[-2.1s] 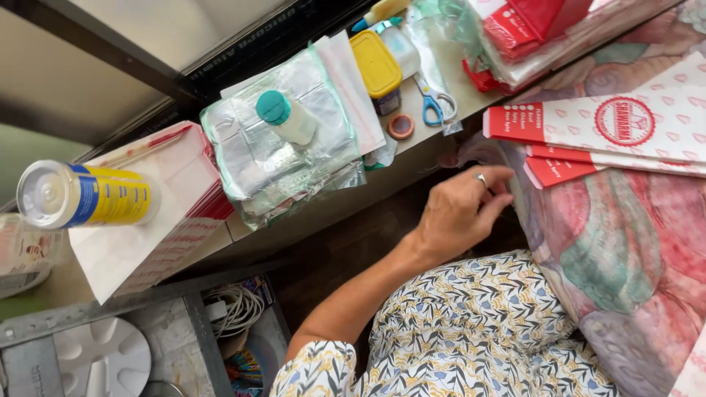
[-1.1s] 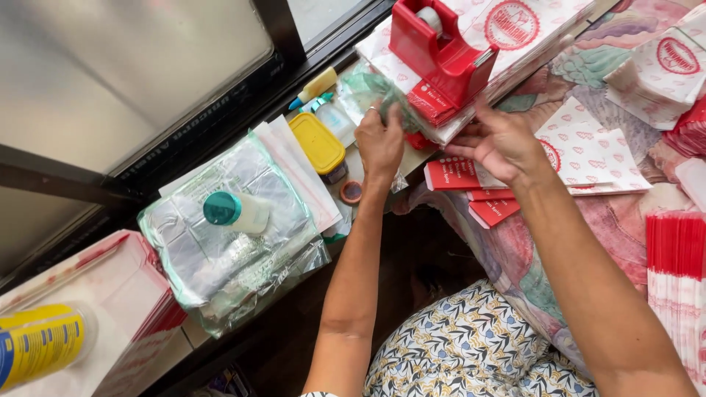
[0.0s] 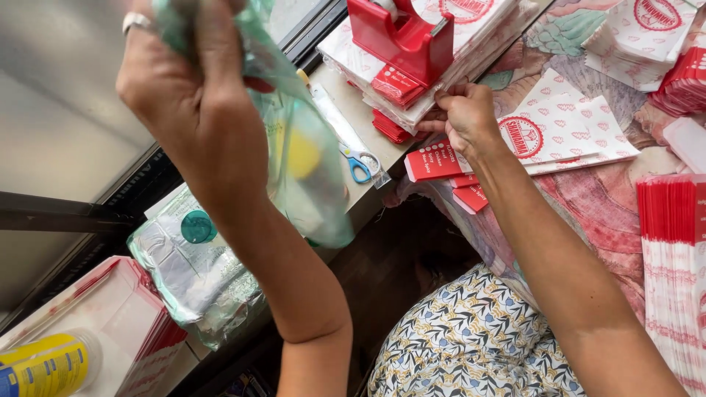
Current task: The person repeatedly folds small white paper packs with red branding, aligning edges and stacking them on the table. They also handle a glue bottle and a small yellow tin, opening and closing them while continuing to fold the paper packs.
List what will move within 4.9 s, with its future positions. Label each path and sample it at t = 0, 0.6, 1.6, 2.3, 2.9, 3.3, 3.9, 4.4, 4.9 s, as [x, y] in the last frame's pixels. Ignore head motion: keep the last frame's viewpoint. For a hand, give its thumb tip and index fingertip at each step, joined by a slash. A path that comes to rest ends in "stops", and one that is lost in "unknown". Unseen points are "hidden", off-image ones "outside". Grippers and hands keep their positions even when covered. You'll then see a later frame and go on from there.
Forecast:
green translucent plastic bag: [289, 138] [557, 94] [609, 116] [549, 108] [552, 113] [573, 112] [570, 140] stops
thick bundle of red and white paper packs: [675, 265] [675, 265] [675, 265] [675, 265] [675, 265] [675, 265] [685, 284] [654, 281] outside
pile of plastic-wrapped paper packs: [430, 50] [437, 22] stops
left hand: [208, 0]/[237, 22] outside [564, 140]/[584, 127] [565, 170]/[599, 139] [568, 159]/[601, 126] [584, 143]/[610, 100] outside/[671, 233] [686, 282]/[640, 232] outside/[705, 226]
right hand: [437, 99]/[433, 95] [661, 82]/[634, 23] [645, 140]/[615, 138] [563, 122]/[560, 133] [577, 120]/[588, 112] [624, 134]/[620, 140] outside [705, 289]/outside outside

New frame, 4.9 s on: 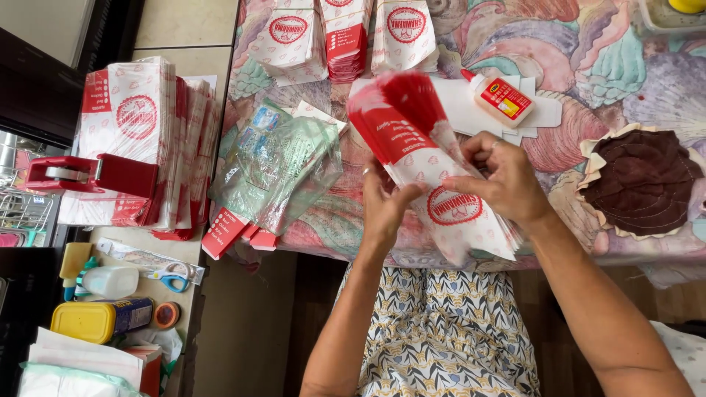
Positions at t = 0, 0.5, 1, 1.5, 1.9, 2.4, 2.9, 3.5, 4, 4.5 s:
thick bundle of red and white paper packs: [436, 171] [459, 154] [458, 145] [450, 161] [487, 208] [480, 237] [494, 207] [508, 192] [476, 192] [466, 200]
blue rubber band: hidden hidden hidden [632, 124] [529, 80] [571, 85] [444, 205] [465, 193] [456, 197] [459, 203]
left hand: [428, 189]/[388, 161] [441, 201]/[413, 136] [441, 190]/[418, 140] [440, 172]/[419, 160] [450, 203]/[458, 153] [438, 202]/[448, 212] [465, 205]/[424, 200] [451, 206]/[419, 199] [448, 205]/[422, 202] [448, 205]/[421, 179]
right hand: [443, 187]/[461, 164] [434, 207]/[445, 168] [442, 207]/[442, 158] [590, 133]/[670, 120] [495, 176]/[469, 136] [533, 193]/[512, 121] [467, 229]/[466, 188] [496, 189]/[507, 173] [514, 195]/[525, 151] [471, 202]/[474, 185]

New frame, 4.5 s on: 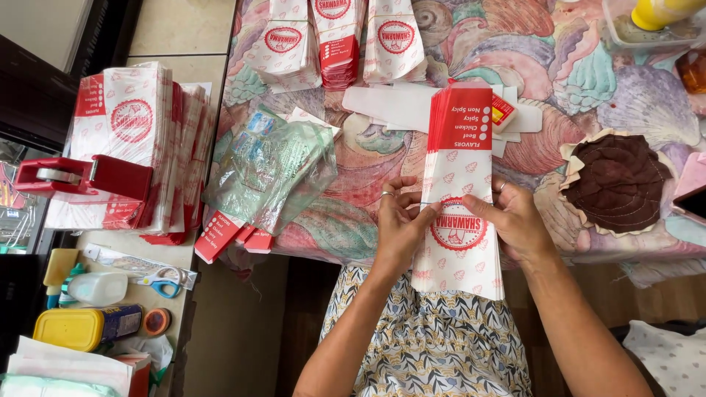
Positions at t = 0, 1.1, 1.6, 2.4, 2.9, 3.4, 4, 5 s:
thick bundle of red and white paper packs: [459, 190] [533, 248] [484, 243] [445, 30] [446, 46] stops
blue rubber band: [450, 203] hidden hidden [438, 19] hidden hidden hidden hidden
red tape dispenser: [85, 178] [85, 178] [85, 178] [85, 178] [85, 178] [85, 178] [85, 178] [72, 187]
pile of plastic-wrapped paper packs: [129, 149] [129, 149] [129, 149] [129, 149] [129, 149] [129, 149] [116, 171] [124, 175]
left hand: [439, 204]/[413, 180] [476, 249]/[514, 261] [452, 237]/[473, 257] [343, 209]/[310, 177] [351, 216]/[332, 191] [177, 281]/[166, 280] [155, 243]/[47, 270] [151, 234]/[33, 242]
right hand: [461, 201]/[464, 186] [471, 224]/[467, 212] [492, 227]/[466, 211] [448, 28]/[451, 21] unknown

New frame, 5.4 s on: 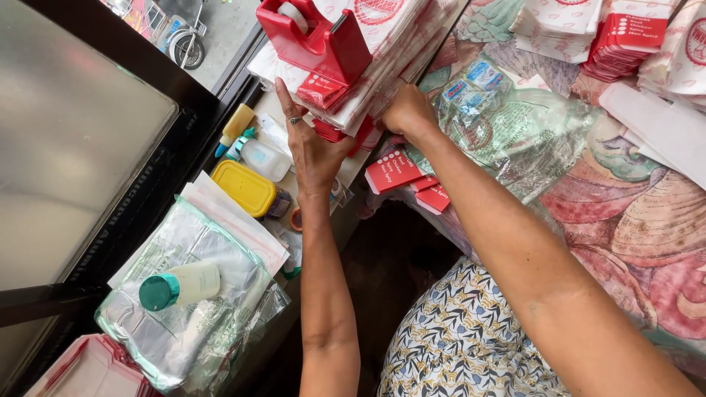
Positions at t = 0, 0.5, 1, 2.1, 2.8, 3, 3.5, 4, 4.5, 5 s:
thin bundle of red and white paper packs: hidden [392, 119] [394, 119] [411, 100] [555, 154] [582, 185] [701, 284] outside outside [700, 286]
white paper sheet with handwriting: hidden hidden hidden [413, 96] [528, 114] [559, 145] [678, 281] [701, 295] outside [679, 270]
tan rubber band: hidden hidden hidden hidden [508, 91] [565, 123] hidden hidden hidden hidden
red tape dispenser: [316, 39] [302, 30] [289, 24] [286, 25] [285, 30] stops
pile of plastic-wrapped paper packs: [353, 53] [348, 51] [341, 50] [342, 53] [343, 52] [346, 38] stops
left hand: [356, 126]/[269, 75] [354, 125]/[264, 73] [353, 123]/[266, 71] [347, 129]/[270, 81] [362, 147]/[293, 100] [426, 166]/[373, 140] [641, 286]/[642, 266] [674, 270]/[680, 265] [662, 249]/[665, 250] [659, 259]/[665, 239]
right hand: [391, 121]/[395, 119] [402, 111]/[408, 112] [396, 103]/[413, 95] [416, 109]/[432, 78] [574, 159]/[572, 100] [605, 215]/[626, 155] outside outside outside outside

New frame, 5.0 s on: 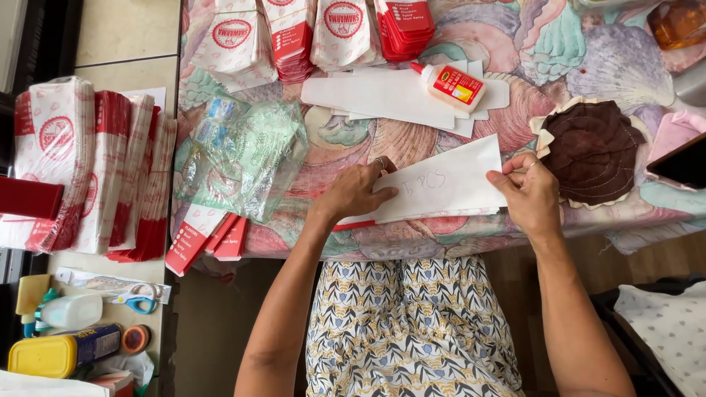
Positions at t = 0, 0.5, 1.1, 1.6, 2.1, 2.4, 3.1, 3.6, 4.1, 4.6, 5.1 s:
green translucent plastic bag: [243, 154] [243, 154] [243, 154] [243, 154] [243, 154] [243, 154] [228, 108] [189, 155] [182, 166] [174, 172] [193, 175]
thin bundle of red and white paper packs: [419, 201] [416, 190] [416, 190] [416, 190] [416, 193] [406, 195] [413, 193] [415, 192] [415, 192] [409, 201] [403, 200]
white paper sheet with handwriting: [432, 185] [462, 140] [396, 117] [406, 97] [394, 100] stops
white glue bottle with red cap: [451, 85] [451, 85] [466, 88] stops
loose red and white paper packs: [202, 229] [202, 229] [202, 229] [202, 229] [202, 229] [202, 229] [202, 229] [236, 179] [242, 176] [268, 186] [286, 167]
small bunch of nested paper packs: [229, 240] [229, 240] [229, 240] [229, 240] [229, 240] [229, 240] [229, 240] [233, 233] [241, 240] [265, 262] [285, 218]
left hand: [390, 196]/[393, 177] [387, 154]/[381, 145] [329, 124]/[338, 123] [358, 109]/[349, 80] [368, 228]/[372, 172] [365, 220]/[355, 172] [146, 145]/[148, 142] [170, 186]/[111, 193] [262, 209]/[222, 216] [281, 232]/[252, 223] [297, 213]/[256, 174]
right hand: [489, 175]/[503, 171] [518, 130]/[526, 132] [469, 109]/[482, 87] [495, 87]/[499, 74] [544, 111]/[544, 90] [417, 227]/[405, 166] [423, 226]/[416, 171] [361, 197]/[356, 149] [296, 160]/[302, 118] [401, 228]/[399, 180] [401, 226]/[404, 173]

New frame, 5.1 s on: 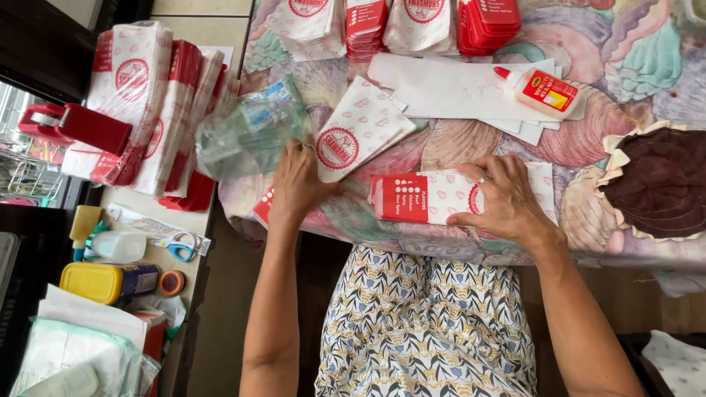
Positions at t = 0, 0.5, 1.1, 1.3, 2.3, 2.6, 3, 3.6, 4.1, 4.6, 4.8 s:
thin bundle of red and white paper packs: [458, 196] [459, 197] [483, 194] stops
loose red and white paper packs: [342, 143] [338, 147] [360, 147] stops
small bunch of nested paper packs: [330, 195] [364, 149] [414, 225] [418, 225] [425, 233] [407, 234] [282, 233] [400, 240] [318, 233] [418, 240] [410, 242]
single red and white paper pack: hidden hidden hidden hidden hidden [502, 206] [475, 198] [476, 187] hidden hidden hidden
single red and white paper pack: hidden hidden hidden hidden hidden hidden hidden [494, 222] [477, 191] stops
left hand: [346, 190]/[312, 145] [342, 202]/[304, 139] [394, 265]/[397, 205] [401, 269]/[402, 202] [398, 273]/[406, 212] [381, 266]/[384, 211] [270, 273]/[253, 225] [381, 274]/[383, 221] [314, 274]/[297, 226] [401, 275]/[402, 216] [391, 280]/[391, 222]
right hand: [448, 222]/[459, 169] [458, 206]/[464, 168] [478, 209]/[488, 190] [482, 209]/[493, 195] [499, 215]/[501, 203] [515, 213]/[521, 198] [551, 200]/[555, 194] [498, 222]/[500, 217] [578, 195]/[574, 190] [480, 233]/[483, 210] [489, 230]/[494, 213]

